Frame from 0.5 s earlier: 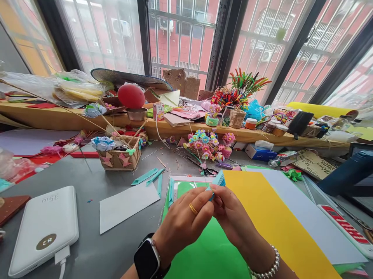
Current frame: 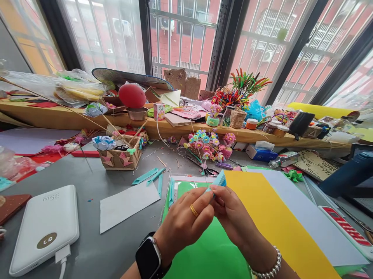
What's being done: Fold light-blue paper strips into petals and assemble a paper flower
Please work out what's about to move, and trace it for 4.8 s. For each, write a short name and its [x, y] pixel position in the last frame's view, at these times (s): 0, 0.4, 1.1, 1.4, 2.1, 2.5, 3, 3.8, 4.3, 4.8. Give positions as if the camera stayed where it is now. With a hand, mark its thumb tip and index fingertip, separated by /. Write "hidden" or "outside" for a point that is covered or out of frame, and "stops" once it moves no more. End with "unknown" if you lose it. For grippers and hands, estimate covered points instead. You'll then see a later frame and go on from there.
bundle of folded light-blue paper petals: [214, 187] [209, 184] [206, 187] [210, 202] [208, 198] [199, 186] [190, 173] [191, 167] [198, 178] [208, 227]
thin white wire: [206, 177] [206, 169] [203, 174] [214, 162] [218, 168] [250, 159] [254, 200] [225, 194] [222, 196] [220, 195]
left hand: [208, 208]/[215, 211] [202, 192]/[188, 200] [195, 191]/[176, 194] [200, 205]/[193, 190] [206, 200]/[199, 192] [198, 187]/[190, 183] [189, 176]/[176, 179] [185, 171]/[174, 177] [191, 176]/[176, 180] [203, 219]/[185, 197]
right hand: [212, 184]/[220, 198] [213, 192]/[213, 193] [204, 172]/[205, 169] [210, 176]/[207, 171] [217, 168]/[215, 172] [217, 177]/[215, 179] [210, 188]/[204, 188] [210, 187]/[204, 186] [212, 191]/[206, 192] [215, 196]/[211, 205]

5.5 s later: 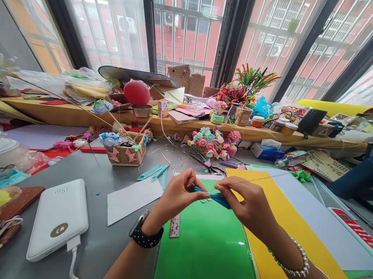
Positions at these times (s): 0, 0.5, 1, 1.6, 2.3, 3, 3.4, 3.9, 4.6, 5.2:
bundle of folded light-blue paper petals: [210, 195] [205, 176] [206, 177] [210, 187] [202, 175] [198, 174] [192, 172] [194, 173] [189, 178] [196, 182]
thin white wire: [248, 181] [250, 206] [254, 216] [256, 228] [238, 200] [232, 211] [215, 184] [220, 200] [226, 180] [232, 169]
left hand: [209, 195]/[191, 188] [201, 177]/[188, 185] [201, 180]/[185, 189] [207, 188]/[188, 188] [199, 174]/[187, 167] [200, 176]/[201, 172] [193, 171]/[194, 169] [194, 172]/[197, 170] [190, 169]/[190, 171] [193, 172]/[197, 171]
right hand: [220, 188]/[213, 190] [216, 185]/[208, 178] [217, 188]/[213, 180] [226, 187]/[218, 180] [210, 181]/[205, 176] [206, 180]/[200, 175] [198, 180]/[196, 172] [202, 180]/[197, 173] [196, 181]/[195, 176] [201, 178]/[199, 179]

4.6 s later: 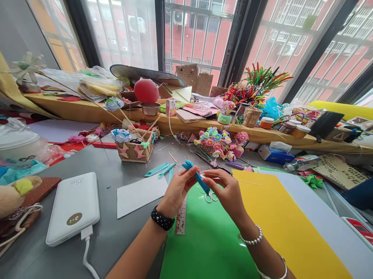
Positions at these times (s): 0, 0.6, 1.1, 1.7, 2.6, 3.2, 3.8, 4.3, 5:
bundle of folded light-blue paper petals: [197, 177] [203, 181] [199, 181] [204, 178] [209, 170] [210, 173] [213, 172] [214, 172] [213, 166]
thin white wire: [234, 181] [242, 170] [241, 190] [232, 177] [204, 182] [205, 186] [211, 184] [207, 167] [202, 145]
left hand: [197, 168]/[197, 170] [201, 171]/[205, 170] [197, 167]/[199, 170] [200, 169]/[203, 166] [206, 175]/[204, 170] [209, 179]/[211, 176] [212, 182]/[217, 173] [209, 180]/[213, 174] [210, 176]/[206, 172]
right hand: [204, 180]/[202, 175] [209, 177]/[206, 178] [206, 181]/[204, 185] [212, 173]/[209, 178] [210, 182]/[210, 162] [213, 181]/[209, 165] [214, 179]/[213, 165] [215, 178]/[214, 165] [212, 173]/[208, 175]

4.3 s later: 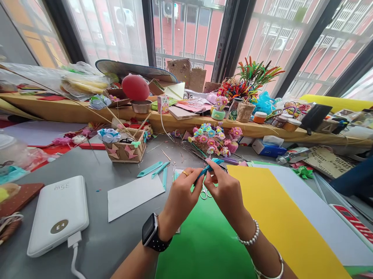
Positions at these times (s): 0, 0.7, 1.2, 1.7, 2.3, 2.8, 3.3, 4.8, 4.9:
thin white wire: [200, 165] [194, 143] [190, 139] [188, 139] [190, 141] [190, 138] [193, 141] [203, 182] [203, 182]
left hand: [202, 178]/[206, 171] [203, 174]/[200, 170] [207, 176]/[204, 177] [207, 177]/[205, 178] [207, 179]/[204, 178] [209, 179]/[206, 181] [209, 179]/[206, 180] [198, 171]/[199, 163] [197, 171]/[198, 164]
right hand: [208, 175]/[207, 162] [205, 171]/[201, 173] [208, 170]/[205, 174] [209, 170]/[206, 174] [206, 171]/[204, 171] [208, 171]/[206, 171] [208, 171]/[207, 170] [222, 165]/[219, 158] [222, 165]/[219, 159]

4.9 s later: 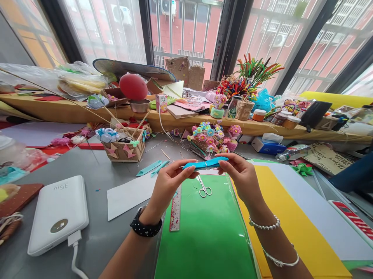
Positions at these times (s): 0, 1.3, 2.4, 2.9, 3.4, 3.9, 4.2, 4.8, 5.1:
bundle of folded light-blue paper petals: [205, 164] [204, 167] [196, 166] [194, 165] [190, 163] [195, 163] [195, 166] [194, 162] [195, 160]
thin white wire: [201, 181] [204, 170] [215, 208] [208, 209] [192, 200] [172, 218] [198, 184] [202, 209] [206, 209]
left hand: [195, 169]/[197, 162] [195, 167]/[193, 164] [199, 171]/[196, 163] [197, 169]/[198, 159] [194, 167]/[195, 157] [197, 169]/[203, 164] [197, 170]/[203, 168] [194, 170]/[199, 165] [194, 172]/[199, 161]
right hand: [220, 163]/[217, 157] [217, 173]/[214, 161] [210, 166]/[208, 168] [208, 166]/[205, 169] [194, 185]/[196, 168] [192, 190]/[188, 187] [200, 179]/[198, 182] [199, 182]/[195, 184] [200, 183]/[196, 183]

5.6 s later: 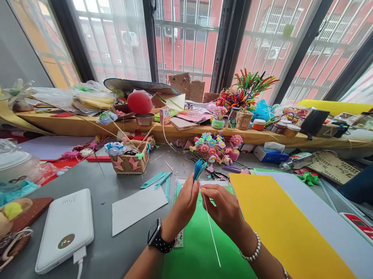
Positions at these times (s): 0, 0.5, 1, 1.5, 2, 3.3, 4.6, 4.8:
bundle of folded light-blue paper petals: [198, 171] [198, 171] [198, 171] [198, 172] [199, 173] [204, 177] [197, 186] [197, 192]
thin white wire: [211, 227] [207, 233] [204, 237] [198, 237] [203, 190] [205, 194] [237, 171] [241, 170]
left hand: [198, 184]/[200, 172] [198, 183]/[203, 175] [198, 181]/[202, 184] [196, 181]/[201, 187] [200, 182]/[200, 175] [205, 184]/[203, 188] [196, 179]/[202, 175] [194, 184]/[202, 184]
right hand: [204, 196]/[199, 195] [203, 198]/[198, 197] [201, 200]/[197, 200] [199, 202]/[196, 201] [207, 191]/[203, 192] [206, 186]/[201, 182] [203, 186]/[197, 194] [203, 191]/[198, 205]

